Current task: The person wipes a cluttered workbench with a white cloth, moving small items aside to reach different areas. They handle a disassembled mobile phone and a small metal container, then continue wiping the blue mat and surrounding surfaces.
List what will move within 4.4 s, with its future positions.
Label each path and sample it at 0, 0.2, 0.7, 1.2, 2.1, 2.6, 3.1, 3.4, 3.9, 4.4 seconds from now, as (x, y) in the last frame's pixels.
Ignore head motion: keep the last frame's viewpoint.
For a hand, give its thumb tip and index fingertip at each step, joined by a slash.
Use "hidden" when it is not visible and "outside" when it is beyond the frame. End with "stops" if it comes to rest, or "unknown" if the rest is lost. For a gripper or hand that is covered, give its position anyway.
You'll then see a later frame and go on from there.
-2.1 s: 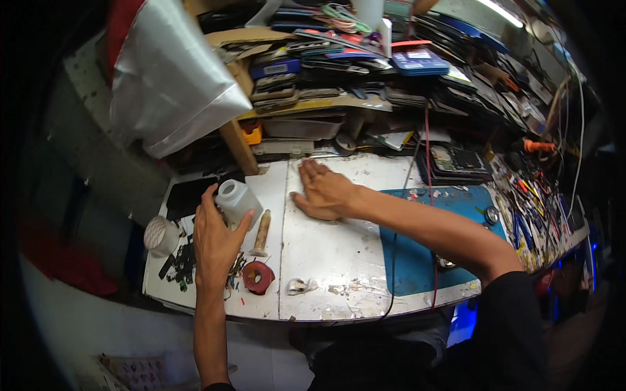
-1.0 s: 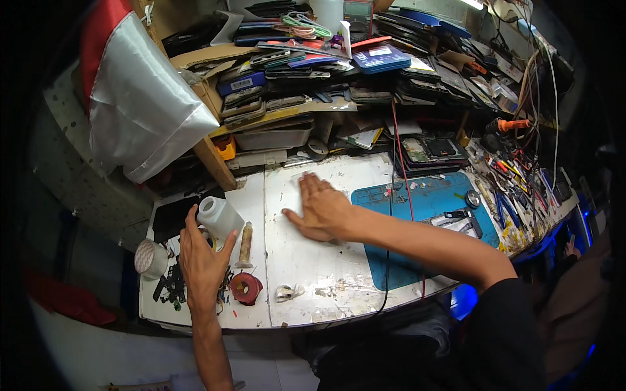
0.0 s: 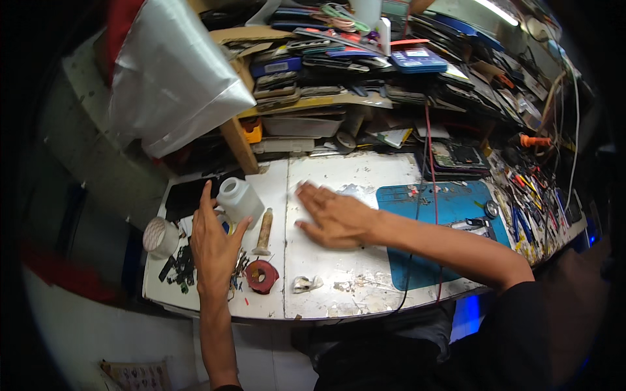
white wiping cloth: (300, 190) (299, 174) (288, 189) (288, 212) (336, 217) (357, 255) (341, 196) (314, 289) (316, 275) (303, 253)
small crumpled tissue wad: (306, 283) (306, 283) (306, 284) (282, 319) (251, 311) (272, 302) (262, 302) (259, 310) (265, 316) (268, 318)
left hand: (249, 222)/(208, 184) (247, 219)/(209, 185) (315, 301)/(312, 279) (275, 328)/(271, 316) (247, 320)/(235, 308) (268, 312)/(250, 302) (262, 311)/(243, 308) (258, 317)/(237, 316) (263, 323)/(252, 326) (266, 324)/(255, 327)
right hand: (300, 220)/(305, 189) (298, 201)/(299, 172) (304, 212)/(292, 184) (312, 241)/(293, 206) (356, 255)/(342, 212) (391, 295)/(364, 252) (358, 233)/(344, 194) (360, 327)/(319, 290) (359, 306)/(322, 271) (344, 286)/(313, 248)

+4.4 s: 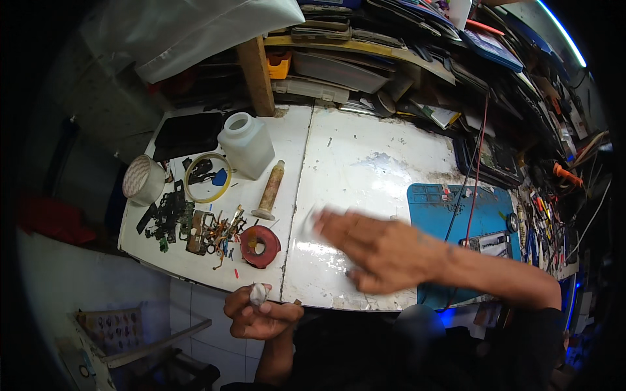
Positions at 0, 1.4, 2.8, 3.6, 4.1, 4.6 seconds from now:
white wiping cloth: (313, 223) (328, 230) (301, 185) (358, 267) (385, 259) (333, 242)
small crumpled tissue wad: (259, 294) (251, 287) (260, 269) (315, 239) (313, 245) (313, 245)
left hand: (255, 300)/(243, 304) (249, 293)/(243, 292) (256, 279)/(250, 276) (306, 253)/(310, 241) (369, 276)/(358, 256) (318, 232)/(335, 217)
right hand: (353, 270)/(325, 219) (366, 275)/(338, 226) (301, 238)/(309, 184) (384, 299)/(369, 259) (407, 279)/(401, 257) (416, 339)/(425, 325)

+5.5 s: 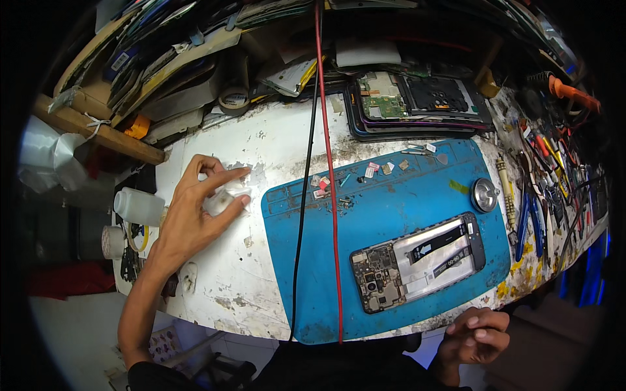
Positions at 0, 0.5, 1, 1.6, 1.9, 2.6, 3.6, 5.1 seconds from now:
white wiping cloth: (224, 195) (264, 134) (335, 126) (340, 140) (348, 146) (284, 133) (324, 157) (260, 163)
left hand: (239, 204)/(241, 177) (269, 139)/(272, 119) (322, 136)/(334, 127) (322, 147)/(338, 139) (325, 155)/(347, 145) (283, 133)/(303, 127) (308, 169)/(321, 161) (268, 166)/(273, 160)
right hand: (460, 342)/(474, 331) (504, 300)/(511, 296) (497, 299)/(507, 295) (495, 302)/(505, 298) (495, 301)/(505, 296) (494, 302)/(504, 297) (497, 304)/(508, 298) (494, 289)/(501, 283)

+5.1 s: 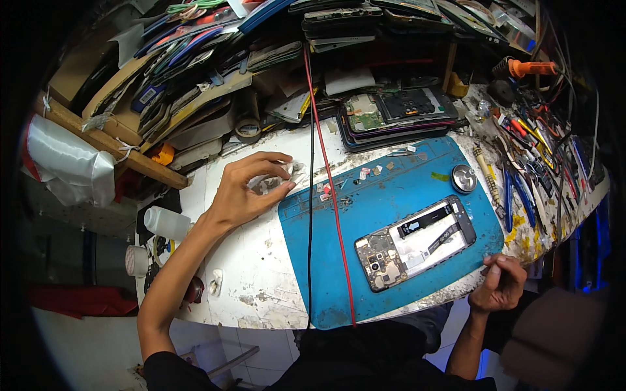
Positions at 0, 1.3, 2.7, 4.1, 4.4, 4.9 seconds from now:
white wiping cloth: (274, 180) (304, 180) (324, 165) (326, 163) (329, 164) (344, 170)
left hand: (281, 182)/(285, 176) (294, 186)/(306, 178) (315, 172)/(329, 162) (317, 167)/(328, 160) (317, 167)/(330, 159) (328, 175)/(347, 165)
right hand: (495, 266)/(500, 257) (498, 280)/(505, 274) (495, 277)/(504, 271) (488, 273)/(481, 257) (492, 285)/(485, 269) (488, 284)/(490, 278)

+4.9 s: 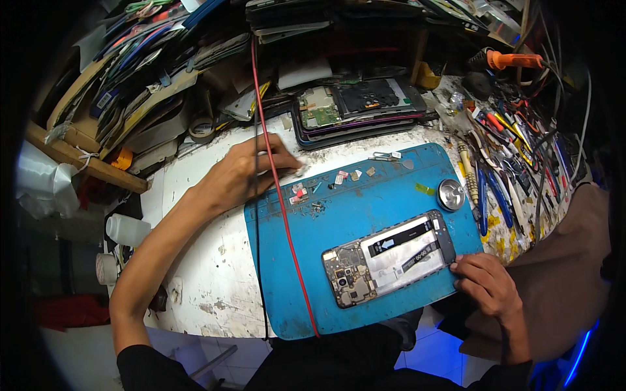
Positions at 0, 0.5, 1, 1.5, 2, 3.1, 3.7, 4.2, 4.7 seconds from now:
white wiping cloth: (300, 169) (306, 169) (307, 166) (274, 164) (308, 157) (269, 161) stops
left hand: (283, 175)/(303, 164) (285, 175)/(306, 162) (288, 172)/(308, 160) (264, 169)/(280, 159) (295, 163)/(311, 153) (255, 165)/(266, 157) (263, 162)/(271, 154) (259, 163)/(267, 155) (258, 165)/(269, 156)
right hand: (460, 286)/(462, 281) (459, 288)/(461, 284) (458, 288)/(459, 281) (458, 281)/(459, 277) (457, 282)/(458, 276) (493, 178)/(487, 158) (388, 125)/(410, 79) (384, 126)/(407, 74) (386, 128)/(406, 82)

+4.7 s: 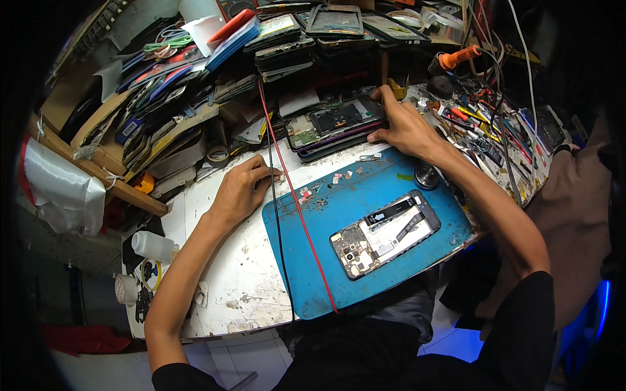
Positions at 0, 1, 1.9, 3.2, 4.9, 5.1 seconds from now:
white wiping cloth: (280, 177) (283, 150) (283, 169) (272, 198) (278, 297) (268, 292)
left hand: (268, 182)/(276, 173) (275, 161)/(280, 152) (273, 179)/(283, 170) (258, 202)/(273, 194) (309, 319)/(286, 300) (307, 316)/(279, 293)
right hand: (368, 137)/(378, 98) (506, 210)/(518, 186) (496, 256)/(502, 246) (463, 270)/(468, 266) (460, 243)/(470, 220) (465, 233)/(471, 216)

